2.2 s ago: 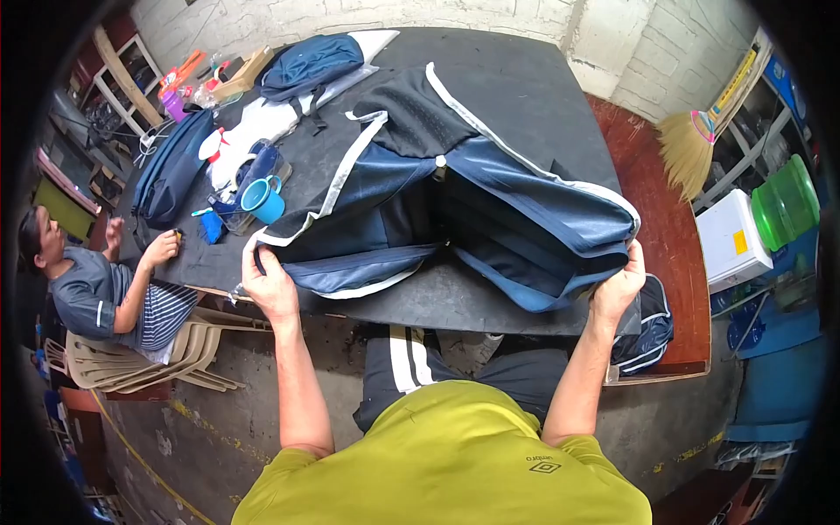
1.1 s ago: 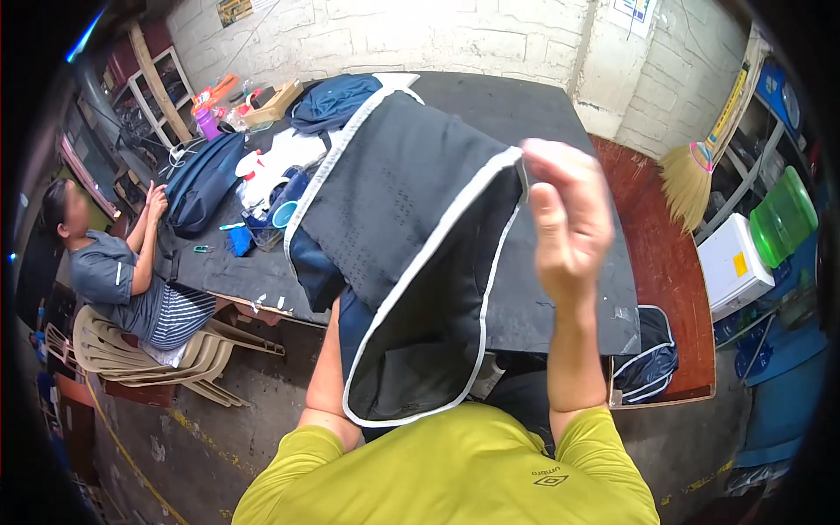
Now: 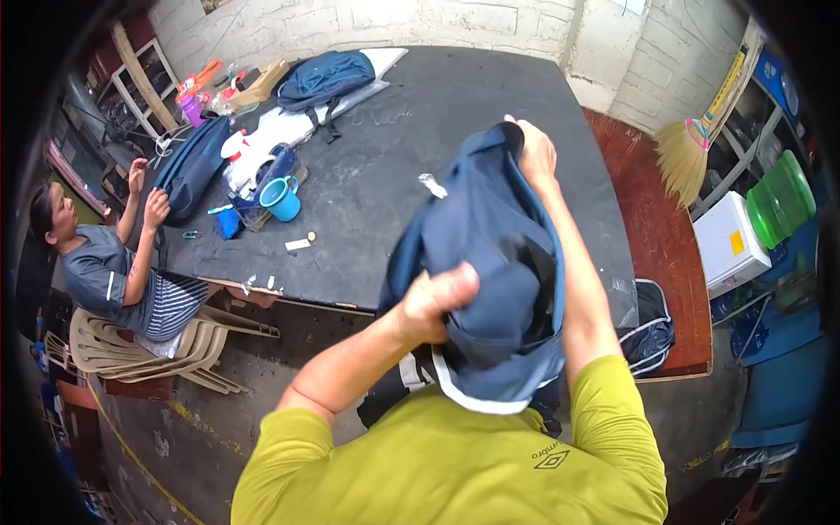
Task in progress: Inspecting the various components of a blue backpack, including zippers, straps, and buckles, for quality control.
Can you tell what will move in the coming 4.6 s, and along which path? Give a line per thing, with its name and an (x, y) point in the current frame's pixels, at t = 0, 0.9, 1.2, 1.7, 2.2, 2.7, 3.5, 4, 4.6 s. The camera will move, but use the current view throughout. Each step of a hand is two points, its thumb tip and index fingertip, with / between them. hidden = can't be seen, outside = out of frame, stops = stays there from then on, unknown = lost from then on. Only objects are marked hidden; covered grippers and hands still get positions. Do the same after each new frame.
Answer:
navy backpack with light blue shoulder straps: (483, 262) (363, 176) (402, 179) (447, 197) (429, 224) (436, 313) (451, 312) (431, 297) (436, 268)
left hand: (450, 286)/(493, 255) (469, 292)/(450, 217) (284, 259)/(337, 157) (402, 353)/(407, 375) (417, 209)/(431, 180) (478, 293)/(496, 237) (527, 228)/(515, 164) (459, 211)/(462, 150) (451, 243)/(469, 188)
right hand: (513, 112)/(517, 124) (511, 191)/(496, 177) (541, 159)/(526, 149) (533, 24)/(522, 13) outside (413, 117)/(395, 155) (486, 113)/(436, 153) (496, 142)/(455, 183) (484, 132)/(472, 167)

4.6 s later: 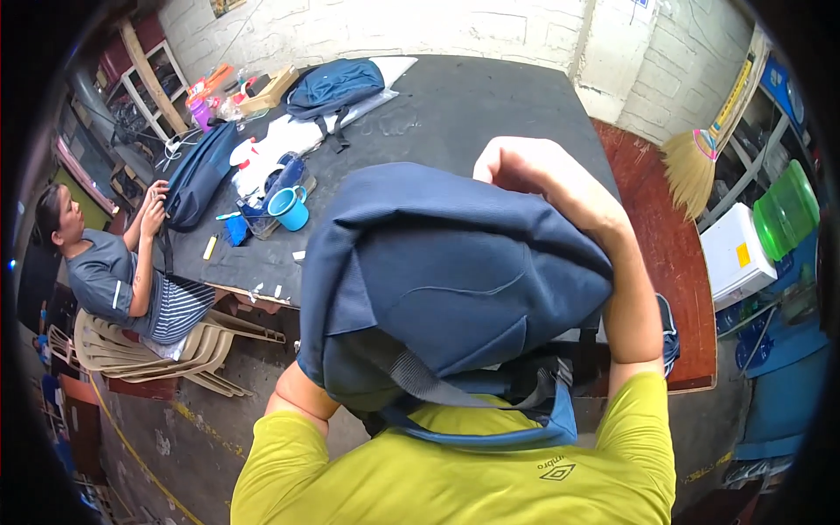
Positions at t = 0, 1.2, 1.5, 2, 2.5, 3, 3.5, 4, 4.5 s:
navy backpack with light blue shoulder straps: (449, 289) (444, 322) (402, 264) (377, 271) (372, 278) (353, 271) (326, 266) (328, 270) (393, 256)
left hand: (465, 266)/(485, 211) (430, 249)/(450, 218) (325, 258)/(361, 225) (365, 285)/(400, 248) (488, 207)/(503, 194) (428, 233)/(464, 226) (409, 228)/(453, 217) (359, 241)/(409, 222) (342, 246)/(393, 222)
right hand: (501, 153)/(488, 187) (384, 239)/(416, 234) (500, 132)/(494, 158) (485, 159)/(459, 143) (446, 198)/(437, 184) (469, 146)/(469, 158) (426, 237)/(452, 230) (475, 163)/(478, 163) (498, 147)/(500, 150)

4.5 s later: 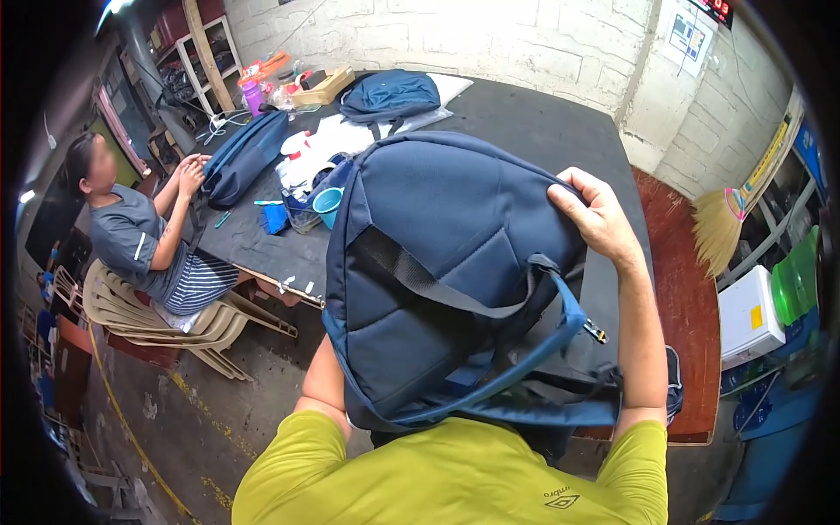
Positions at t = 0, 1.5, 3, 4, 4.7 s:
navy backpack with light blue shoulder straps: (446, 276) (411, 206) (513, 223) (464, 262) (476, 299)
left hand: (419, 259)/(465, 244) (437, 318)/(467, 310) (351, 141)/(344, 90) (377, 120)/(390, 116) (400, 199)/(411, 203)
right hand: (551, 187)/(550, 189) (618, 187)/(620, 185) (451, 80)/(457, 68) (568, 129)/(528, 136) (570, 220)/(553, 195)

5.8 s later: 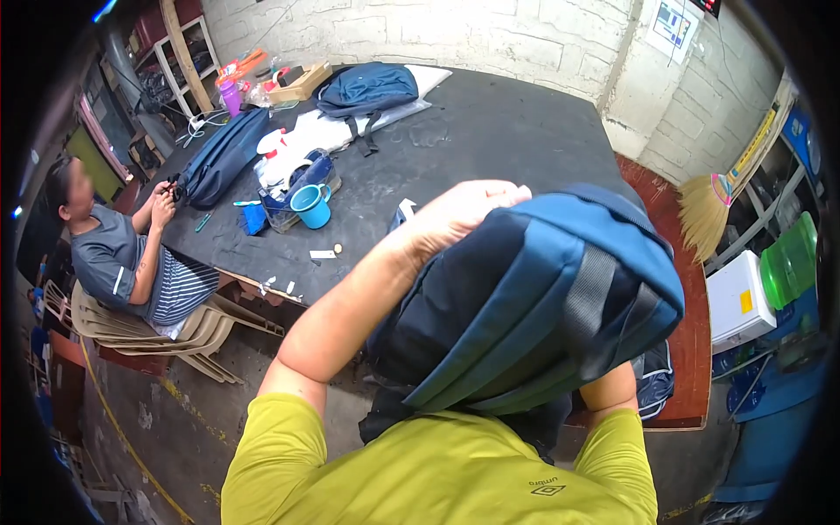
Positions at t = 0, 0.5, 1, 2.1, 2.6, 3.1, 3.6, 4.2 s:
navy backpack with light blue shoulder straps: (525, 302) (516, 290) (467, 253) (465, 266) (459, 258) (467, 260) stops
small black and yellow thread snips: (584, 316) (584, 316) (584, 316) (584, 316) (584, 316) (584, 316) (590, 298) (597, 277)
left hand: (518, 199)/(527, 210) (499, 187)/(493, 182) (402, 110)/(403, 123) (363, 246)/(364, 210) (503, 255)/(511, 239) (534, 257)/(536, 249) (513, 243)/(514, 250) (528, 259)/(535, 239)
right hand: (575, 338)/(570, 296) (551, 228)/(523, 204) (574, 205)/(552, 198) (537, 319)/(540, 330) (541, 241)/(527, 243) (553, 249)/(541, 260) (565, 279)/(565, 275) (594, 287)/(599, 281)

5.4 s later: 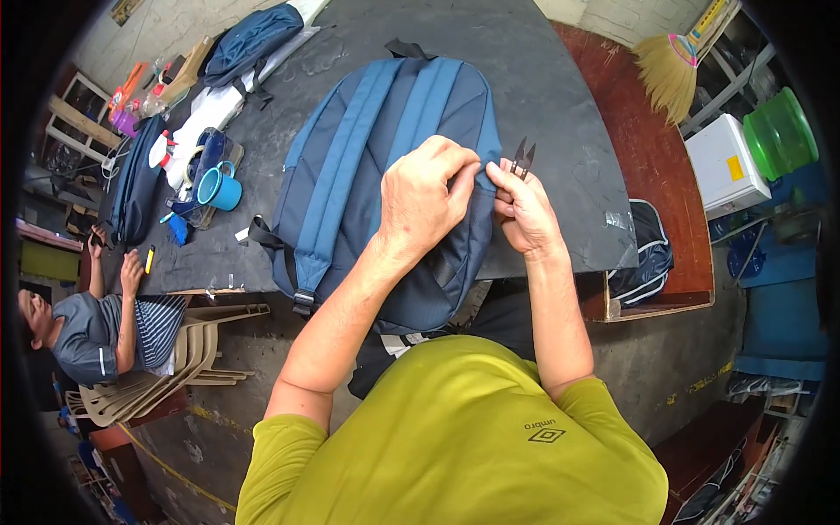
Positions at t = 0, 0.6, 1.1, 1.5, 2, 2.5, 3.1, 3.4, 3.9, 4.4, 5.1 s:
navy backpack with light blue shoulder straps: (385, 192) (385, 200) (385, 200) (385, 200) (391, 174) (393, 176) (389, 176) stops
small black and yellow thread snips: (521, 161) (515, 184) (498, 182) (495, 182) (500, 184) (499, 219) (474, 227) (450, 216) (455, 200) (468, 199) (428, 213)
left hand: (475, 170)/(474, 156) (454, 155)/(457, 165) (460, 156)/(462, 164) (444, 145)/(448, 148) (422, 253)/(396, 208) (430, 235)/(399, 171) (424, 219)/(379, 143) (425, 219)/(392, 151) (424, 223)/(394, 155) (381, 210)/(375, 205) (404, 209)/(418, 207)
right hand: (491, 163)/(500, 171) (506, 180)/(519, 173) (489, 182)/(504, 175) (484, 189)/(505, 176) (478, 195)/(500, 175) (493, 218)/(501, 209) (468, 231)/(471, 226) (450, 221)/(455, 217) (460, 207)/(463, 208) (463, 198)/(466, 197) (427, 213)/(441, 207)

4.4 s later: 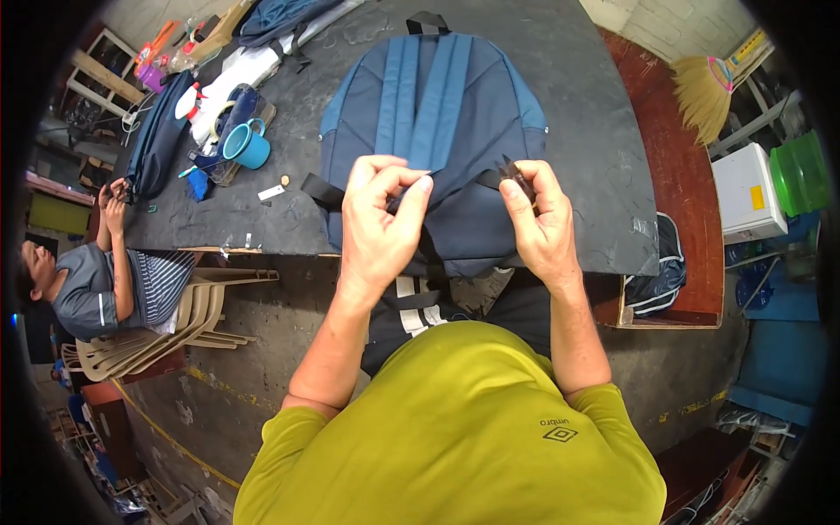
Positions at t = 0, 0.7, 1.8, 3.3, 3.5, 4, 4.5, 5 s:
small black and yellow thread snips: (517, 180) (477, 187) (480, 175) (446, 185) (438, 184) (442, 216) (434, 225) (473, 201)
left hand: (420, 182)/(416, 176) (446, 183)/(459, 184) (389, 230)/(362, 186) (394, 190)/(389, 151) (395, 194)/(387, 150) (378, 229)/(350, 159) (386, 231)/(362, 164) (389, 231)/(356, 163)
right hand: (506, 181)/(507, 181) (468, 191)/(482, 187) (476, 184)/(466, 180) (436, 190)/(438, 196) (434, 191)/(436, 195) (439, 223)/(447, 210) (433, 233)/(440, 223) (444, 213)/(461, 204)

